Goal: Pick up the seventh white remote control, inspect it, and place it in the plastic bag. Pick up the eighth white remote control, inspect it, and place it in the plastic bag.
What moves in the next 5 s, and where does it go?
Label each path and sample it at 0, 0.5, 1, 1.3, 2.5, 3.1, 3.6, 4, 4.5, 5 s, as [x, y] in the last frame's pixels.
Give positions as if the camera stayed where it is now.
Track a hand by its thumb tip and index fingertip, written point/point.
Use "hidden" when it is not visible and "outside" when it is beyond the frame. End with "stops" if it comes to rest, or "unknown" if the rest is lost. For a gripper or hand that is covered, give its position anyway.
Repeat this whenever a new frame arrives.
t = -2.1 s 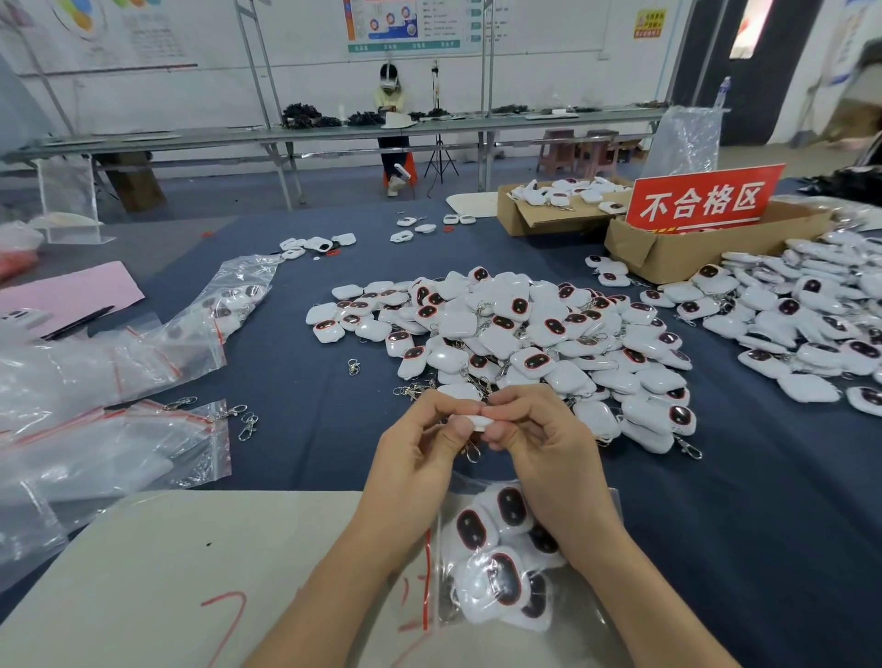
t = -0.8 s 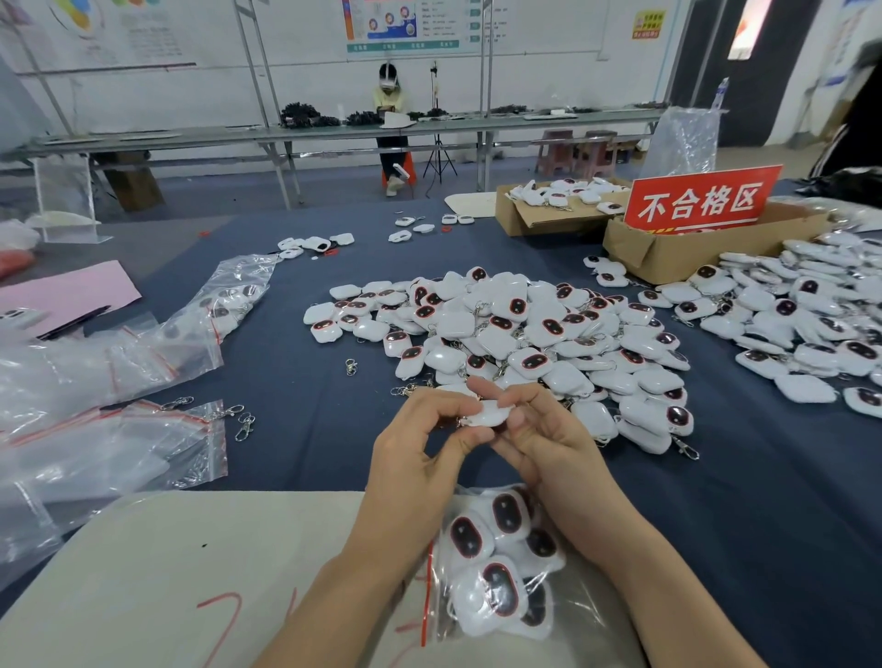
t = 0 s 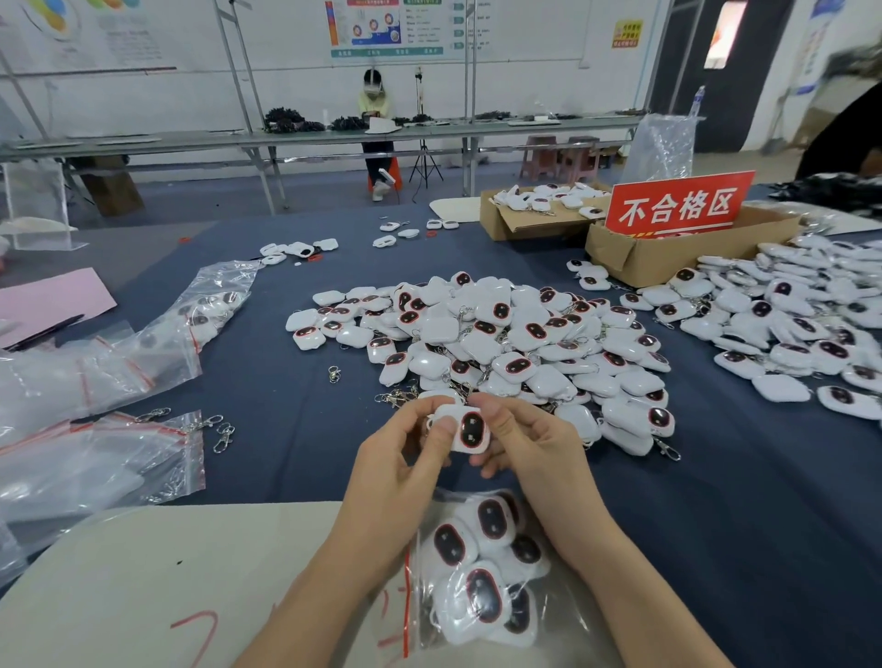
white remote control: [462, 428] [357, 523] [415, 533] [434, 532] [443, 530] [462, 527] [452, 522] [456, 524] [454, 526] [440, 538]
clear zip bag with red seal: [499, 578] [499, 578] [500, 573] [504, 572] [527, 588] [524, 584] [513, 585] [515, 588] [508, 589] [505, 587]
left hand: [447, 416]/[460, 406] [332, 503]/[352, 492] [387, 526]/[397, 519] [409, 529]/[408, 530] [428, 526]/[417, 531] [457, 536]/[444, 520] [423, 533]/[427, 511] [444, 539]/[451, 518] [420, 534]/[437, 513] [419, 440]/[416, 406]
right hand: [489, 402]/[466, 399] [481, 404]/[454, 408] [420, 495]/[416, 482] [417, 491]/[408, 474] [518, 392]/[497, 382] [526, 387]/[505, 378] [542, 379]/[523, 368] [537, 381]/[518, 369] [531, 383]/[511, 371] [490, 413]/[479, 400]

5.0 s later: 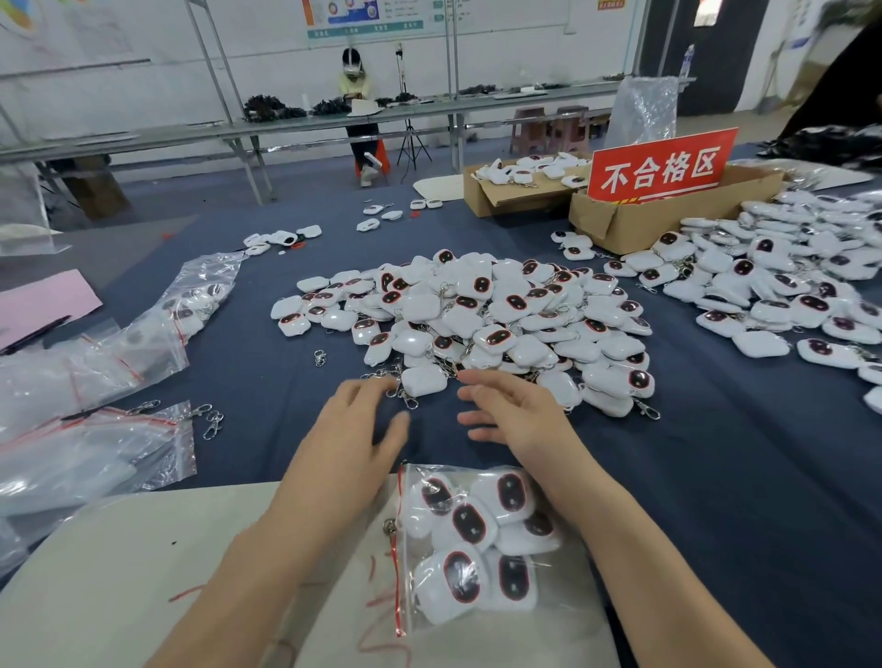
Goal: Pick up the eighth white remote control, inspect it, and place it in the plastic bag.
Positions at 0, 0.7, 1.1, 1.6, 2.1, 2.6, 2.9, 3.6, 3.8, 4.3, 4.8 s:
white remote control: [425, 379] [400, 398] [413, 396] [416, 398] [419, 401] [418, 402] [420, 398] [417, 383] stops
left hand: [402, 415]/[398, 383] [402, 402]/[411, 399] [416, 391]/[426, 380] [412, 399]/[423, 390] [417, 403]/[431, 384] [419, 413]/[428, 388] [420, 408]/[430, 382] [414, 386]/[424, 369] [413, 387]/[426, 370] [413, 382]/[414, 355] [410, 386]/[407, 377]
right hand: [470, 384]/[457, 372] [420, 385]/[403, 371] [426, 387]/[415, 377] [426, 397]/[417, 379] [426, 396]/[423, 395] [426, 396]/[422, 394] [431, 393]/[425, 391] [436, 385]/[434, 375] [431, 386]/[424, 377] [429, 403]/[420, 360] [427, 397]/[428, 378]

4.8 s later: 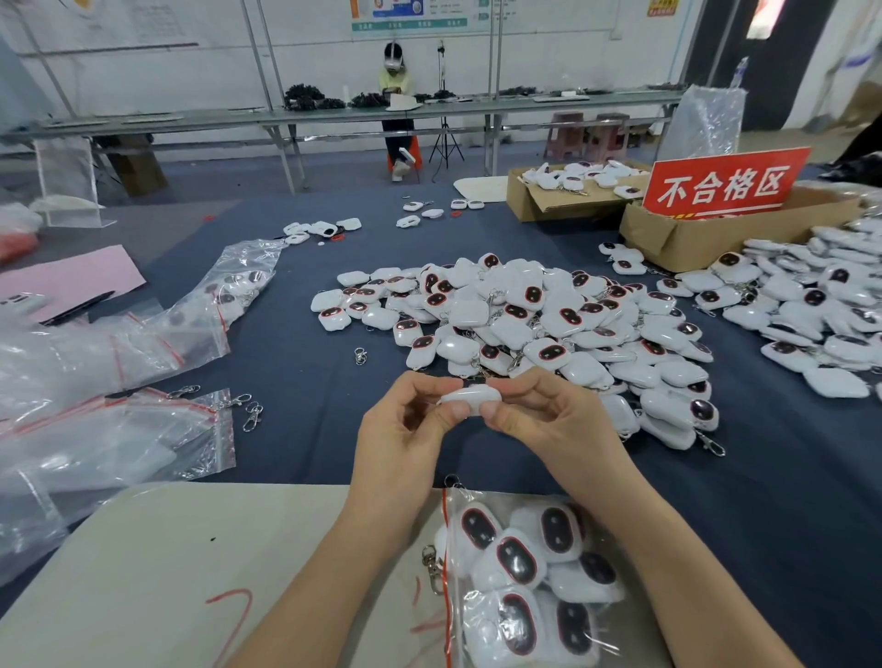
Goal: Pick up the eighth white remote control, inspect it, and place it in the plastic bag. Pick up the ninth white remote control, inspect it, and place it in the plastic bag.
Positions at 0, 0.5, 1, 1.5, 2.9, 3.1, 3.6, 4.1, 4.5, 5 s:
white remote control: [471, 398] [470, 415] [481, 406] [479, 398] [474, 560] [516, 562] stops
white remote control: hidden hidden hidden hidden hidden hidden hidden [459, 349] [473, 367] [501, 392]
left hand: [465, 398]/[464, 389] [454, 391]/[473, 376] [465, 398]/[482, 396] [456, 399]/[474, 378] [460, 549]/[466, 540] [445, 536]/[473, 537] [387, 454]/[413, 447] [479, 368]/[467, 333] [469, 376]/[460, 363] [496, 390]/[505, 378]
right hand: [485, 412]/[487, 392] [477, 416]/[473, 388] [497, 408]/[494, 396] [497, 397]/[493, 386] [446, 498]/[436, 513] [448, 487]/[441, 501] [498, 394]/[486, 387] [515, 379]/[502, 370] [507, 380]/[495, 362] [509, 389]/[507, 358]

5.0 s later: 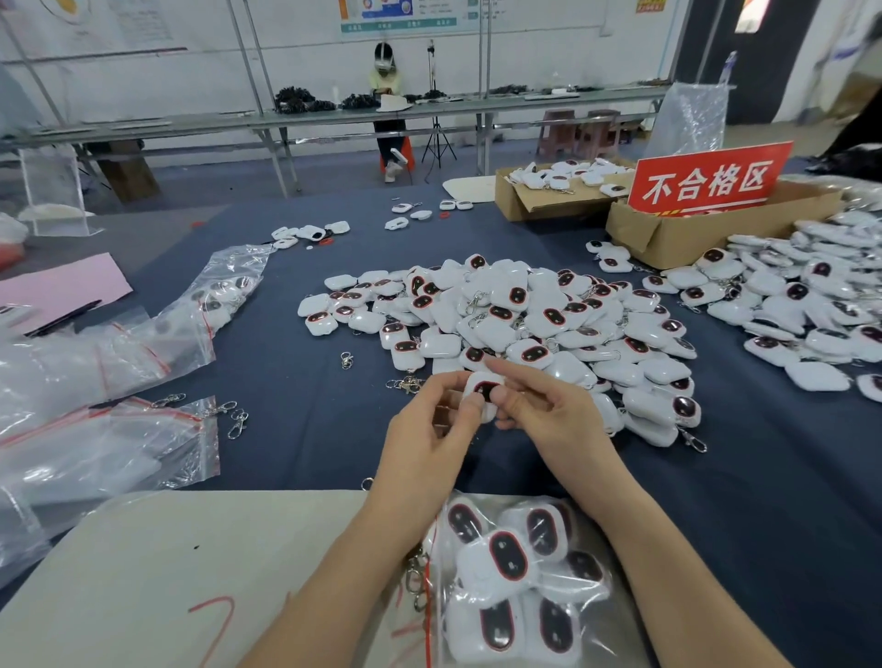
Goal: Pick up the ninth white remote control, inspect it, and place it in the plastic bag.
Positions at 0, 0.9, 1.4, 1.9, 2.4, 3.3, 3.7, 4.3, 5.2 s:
left hand: [477, 392]/[486, 380] [477, 393]/[493, 371] [483, 402]/[494, 370] [483, 406]/[492, 375] [483, 398]/[487, 380] [477, 400]/[481, 380] [469, 396]/[478, 381] [490, 406]/[496, 384] [460, 396]/[478, 383]
right hand: [490, 390]/[487, 359] [490, 393]/[486, 367] [493, 392]/[489, 370] [490, 393]/[488, 372] [498, 400]/[490, 388] [493, 403]/[492, 387] [493, 398]/[491, 382] [495, 397]/[496, 389] [511, 384]/[496, 395]

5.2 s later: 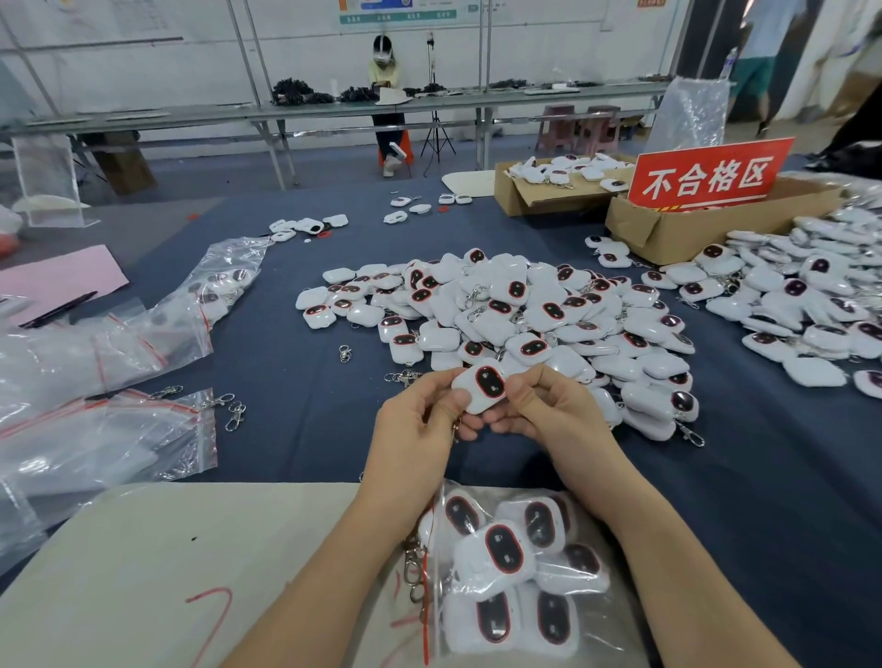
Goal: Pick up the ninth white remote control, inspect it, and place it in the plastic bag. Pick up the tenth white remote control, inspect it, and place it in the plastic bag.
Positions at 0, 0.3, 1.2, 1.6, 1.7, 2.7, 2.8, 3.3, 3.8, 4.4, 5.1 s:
white remote control: [481, 386] [456, 381] [417, 527] [455, 513] [458, 516] [463, 493] stops
white remote control: [605, 406] [605, 406] [605, 406] [605, 406] [605, 406] [605, 406] [599, 406] [571, 407] [548, 407] [502, 399] [440, 395]
clear zip bag with red seal: [522, 574] [522, 574] [522, 574] [519, 568] [519, 568] [513, 545] stops
left hand: [459, 389]/[477, 377] [432, 383]/[447, 360] [402, 514]/[398, 517] [429, 515]/[434, 515] [439, 513]/[443, 513] [435, 497]/[447, 524] [404, 484]/[431, 505] [380, 465]/[408, 476] [364, 454]/[384, 441] [416, 402]/[424, 397] [421, 382]/[428, 358]
right hand: [510, 377]/[495, 389] [501, 375]/[485, 384] [433, 476]/[436, 485] [432, 462]/[436, 476] [430, 462]/[434, 476] [458, 412]/[441, 424] [478, 380]/[461, 385] [503, 386]/[484, 387] [522, 407]/[516, 377] [511, 363]/[488, 353] [456, 406]/[461, 396]

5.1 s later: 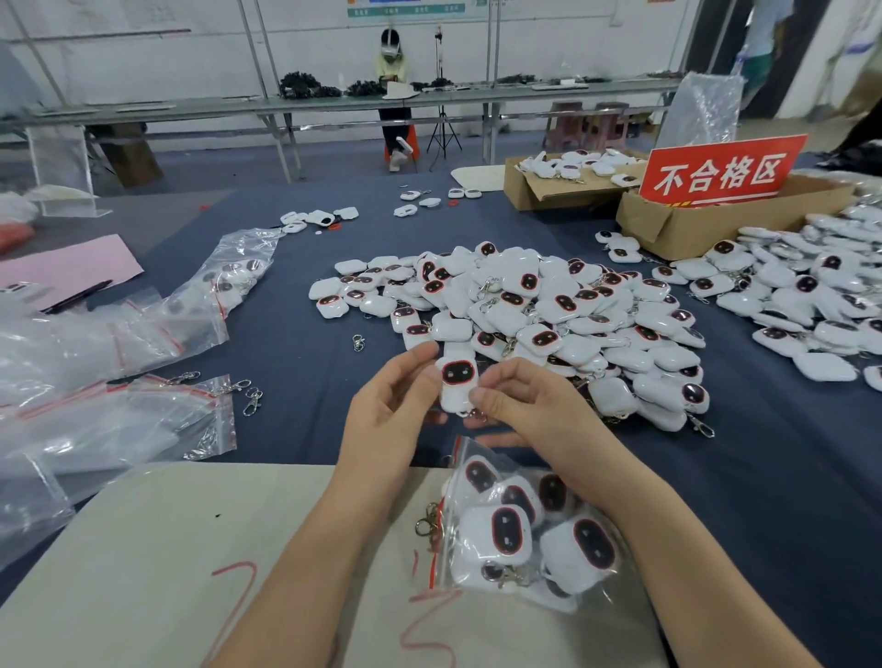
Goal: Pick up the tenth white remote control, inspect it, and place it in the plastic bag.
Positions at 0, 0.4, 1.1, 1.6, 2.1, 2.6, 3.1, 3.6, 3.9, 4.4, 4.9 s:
white remote control: [458, 381] [462, 388] [465, 392] [469, 394] [468, 393] [476, 382] [474, 387] [477, 387] [471, 385] [476, 390] [459, 391]
left hand: [438, 369]/[445, 346] [456, 386]/[475, 377] [460, 384]/[475, 378] [468, 393]/[481, 378] [470, 405]/[484, 377] [473, 391]/[483, 366] [463, 390]/[475, 372] [464, 385]/[478, 369] [443, 376]/[469, 374] [451, 384]/[475, 379] [431, 383]/[456, 377]
right hand: [472, 393]/[476, 384] [467, 397]/[467, 384] [473, 387]/[469, 392] [477, 386]/[474, 395] [479, 389]/[474, 393] [490, 382]/[479, 367] [486, 394]/[486, 381] [487, 388]/[484, 378] [478, 388]/[473, 365] [484, 398]/[476, 379] [465, 408]/[461, 378]

